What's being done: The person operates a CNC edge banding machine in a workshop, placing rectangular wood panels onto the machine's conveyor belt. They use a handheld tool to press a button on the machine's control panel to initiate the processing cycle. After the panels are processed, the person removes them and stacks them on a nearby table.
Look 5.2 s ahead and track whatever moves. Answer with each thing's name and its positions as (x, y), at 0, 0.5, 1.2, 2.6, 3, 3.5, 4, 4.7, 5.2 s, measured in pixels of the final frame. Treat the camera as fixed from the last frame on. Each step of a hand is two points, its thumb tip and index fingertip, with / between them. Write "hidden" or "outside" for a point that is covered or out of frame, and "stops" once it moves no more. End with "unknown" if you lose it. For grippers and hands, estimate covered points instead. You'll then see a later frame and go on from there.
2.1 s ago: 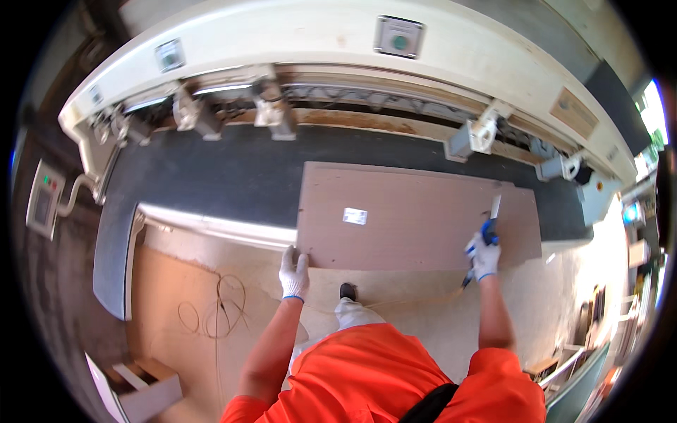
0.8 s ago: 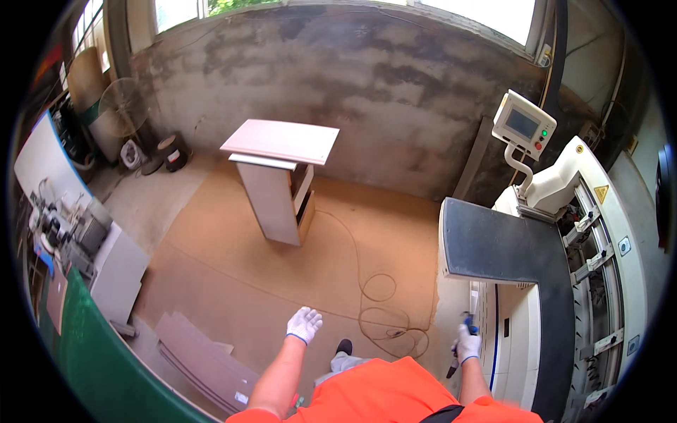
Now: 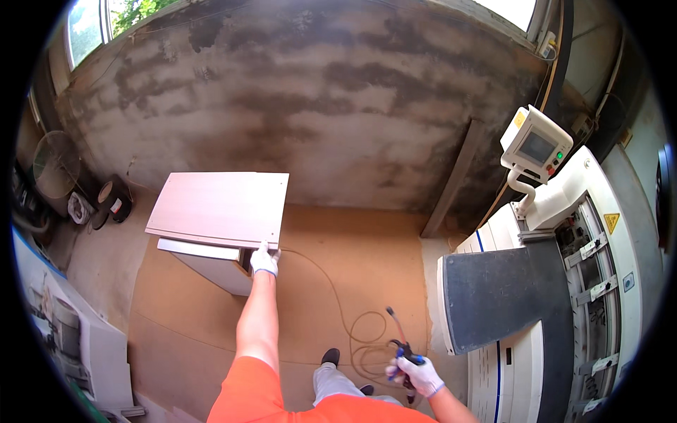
blue air blow gun: (406, 355) (381, 313) (542, 326) (596, 324) (608, 319) (561, 359) (520, 422) outside outside
wide brown wood panel: (220, 207) (317, 281) (523, 325) (554, 303) (551, 305) (548, 310) (542, 310) stops
left hand: (265, 241)/(266, 240) (270, 315)/(274, 313) (465, 367)/(464, 367) (506, 341)/(511, 321) (505, 340)/(511, 320) (505, 351)/(507, 336) (440, 400)/(438, 398) outside outside
right hand: (398, 359)/(393, 363) (372, 318)/(372, 321) (534, 330)/(532, 335) (590, 322)/(590, 326) (605, 322)/(605, 328) (559, 367)/(557, 368) outside outside unknown

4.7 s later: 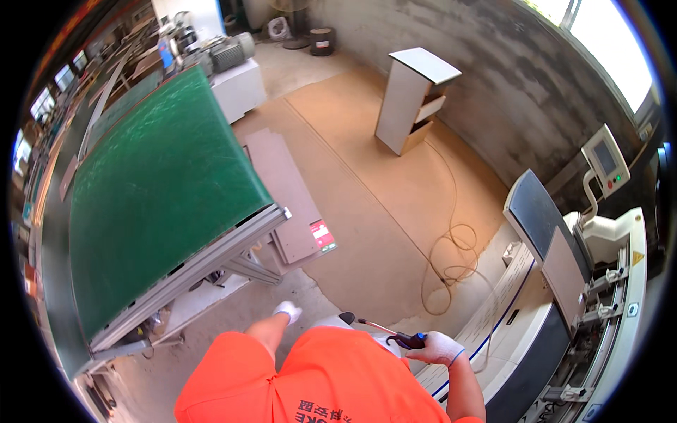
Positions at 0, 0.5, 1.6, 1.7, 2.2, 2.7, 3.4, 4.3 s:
blue air blow gun: (408, 341) (381, 355) (291, 342) (285, 344) (238, 350) (197, 350) (444, 399) (501, 374)
left hand: (303, 310)/(295, 310) (304, 340)/(300, 337) (254, 331)/(253, 331) (253, 335)/(254, 335) (217, 361)/(220, 364) (195, 376)/(198, 377) (256, 333)/(253, 329) (440, 249)/(439, 249)
right hand: (410, 354)/(416, 350) (374, 368)/(378, 370) (286, 351)/(292, 354) (283, 354)/(289, 355) (320, 347)/(329, 343) (199, 364)/(210, 363) (433, 399)/(428, 399) (496, 370)/(490, 372)

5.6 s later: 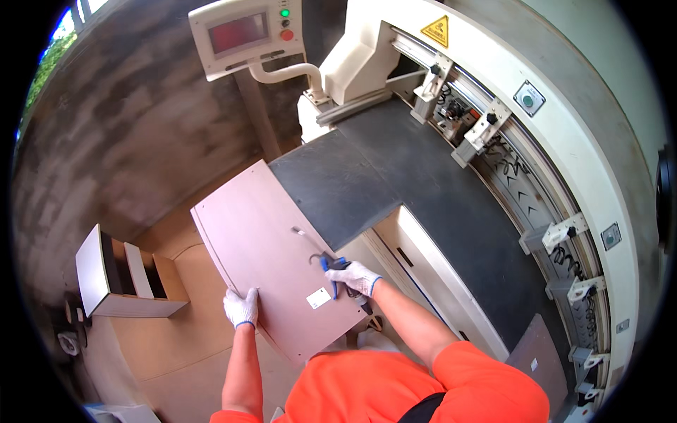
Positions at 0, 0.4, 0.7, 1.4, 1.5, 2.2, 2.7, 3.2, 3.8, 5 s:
blue air blow gun: (333, 265) (400, 280) (404, 230) (448, 199) (479, 183) (454, 271) (452, 337) (437, 353) (383, 399) (389, 422)
wide brown wood panel: (275, 259) (377, 226) (396, 189) (390, 174) stops
left hand: (256, 292)/(235, 291) (333, 266)/(320, 242) (364, 282)/(346, 253) (360, 261)/(347, 236) (360, 261)/(347, 235) (359, 263)/(348, 233) (360, 263)/(347, 240) (339, 382)/(341, 384) outside/(379, 420) outside
right hand: (330, 273)/(334, 278) (390, 280)/(388, 282) (396, 230)/(392, 234) (440, 198)/(436, 204) (468, 183)/(470, 187) (453, 278)/(458, 278) (450, 348)/(451, 348) (445, 360)/(449, 358) (397, 403)/(394, 393) outside/(395, 417)

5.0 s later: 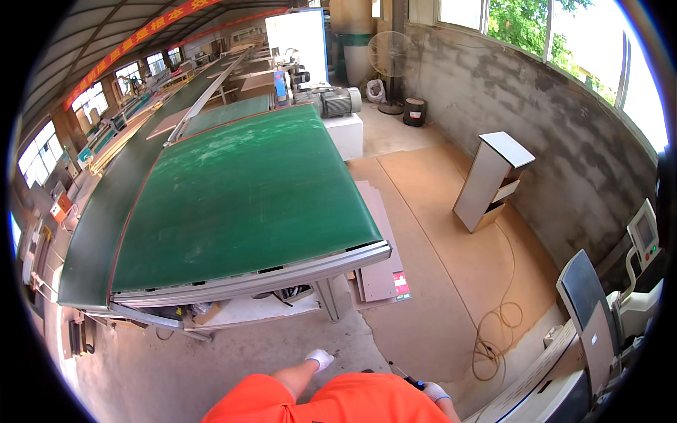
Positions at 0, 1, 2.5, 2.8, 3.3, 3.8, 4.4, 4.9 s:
blue air blow gun: (415, 383) (529, 404) (529, 409) (540, 407) (545, 395) (535, 413) outside outside
wide brown wood panel: (599, 344) (599, 344) (599, 348) (599, 349) (592, 353) (562, 381) hidden hidden
left hand: (333, 359)/(327, 360) (355, 355)/(348, 353) (573, 341)/(571, 344) (573, 342)/(572, 344) (553, 349)/(553, 350) (546, 321)/(536, 326) outside (469, 333)/(465, 332)
right hand: (411, 393)/(414, 390) (523, 399)/(516, 402) (533, 401)/(519, 409) (544, 399)/(530, 408) (547, 389)/(540, 389) (540, 407)/(535, 405) unknown

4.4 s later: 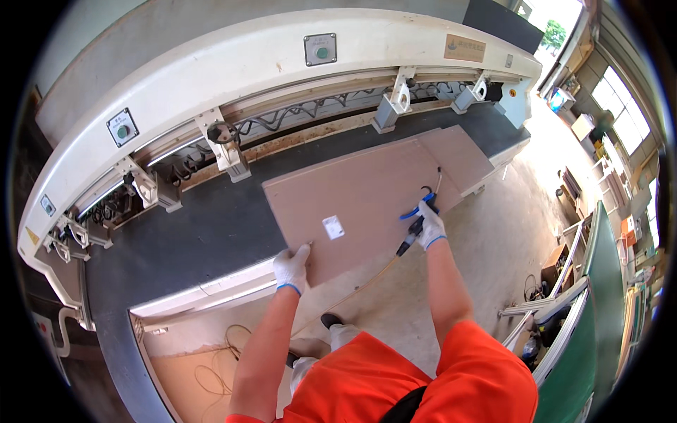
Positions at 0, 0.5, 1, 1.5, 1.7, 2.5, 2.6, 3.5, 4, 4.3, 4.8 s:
blue air blow gun: (425, 207) (296, 324) outside outside outside (180, 401) (146, 376) (134, 355) (153, 353) (151, 348) (133, 304)
wide brown wood panel: (360, 206) (386, 183) stops
long narrow brown wood panel: outside outside outside outside outside outside outside (131, 357) (130, 354) (138, 352) (123, 330)
long narrow brown wood panel: hidden hidden hidden outside outside outside outside (129, 346) (149, 356) (148, 351) (143, 330)
left hand: (305, 250)/(302, 252) (293, 408)/(296, 408) outside/(408, 421) outside outside outside outside (128, 369)/(128, 374) (146, 383)/(134, 378) (151, 406)/(142, 410) (140, 377)/(129, 373)
right hand: (420, 202)/(419, 208) (308, 329)/(311, 327) outside outside outside (191, 397)/(184, 385) (159, 373)/(153, 364) (143, 356)/(149, 359) (162, 357)/(167, 357) (160, 352)/(167, 354) (139, 307)/(147, 309)

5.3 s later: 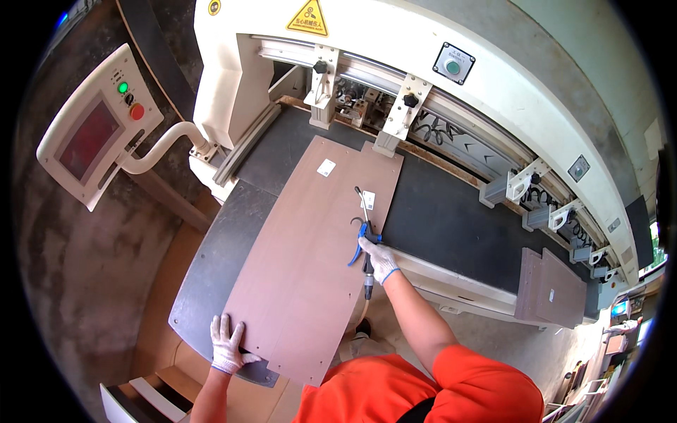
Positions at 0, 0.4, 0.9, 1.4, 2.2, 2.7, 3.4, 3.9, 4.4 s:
blue air blow gun: (366, 235) (358, 233) (359, 226) (446, 140) (451, 137) (447, 205) (482, 249) hidden hidden
stack of brown wood panels: (529, 283) (529, 283) (529, 283) (529, 283) (529, 283) (529, 283) (529, 283) (585, 305) (574, 304)
long narrow brown wood panel: (288, 238) (291, 213) (290, 211) (286, 210) (301, 198) (301, 198) (301, 198) hidden hidden
long narrow brown wood panel: (336, 259) (335, 247) (334, 243) (338, 242) (336, 249) (348, 255) (435, 251) hidden hidden
left hand: (263, 360)/(240, 324) (267, 323)/(249, 287) (263, 319)/(246, 283) (273, 334)/(246, 301) (296, 348)/(304, 330) (296, 352)/(302, 332) (492, 317)/(483, 298) (540, 257)/(530, 247) (548, 274)/(538, 266)
right hand: (360, 239)/(361, 246) (352, 238)/(351, 247) (353, 228)/(353, 238) (434, 152)/(442, 155) (441, 149)/(450, 150) (435, 202)/(431, 209) (529, 333)/(527, 331) (559, 317)/(554, 316) (549, 322)/(544, 319)

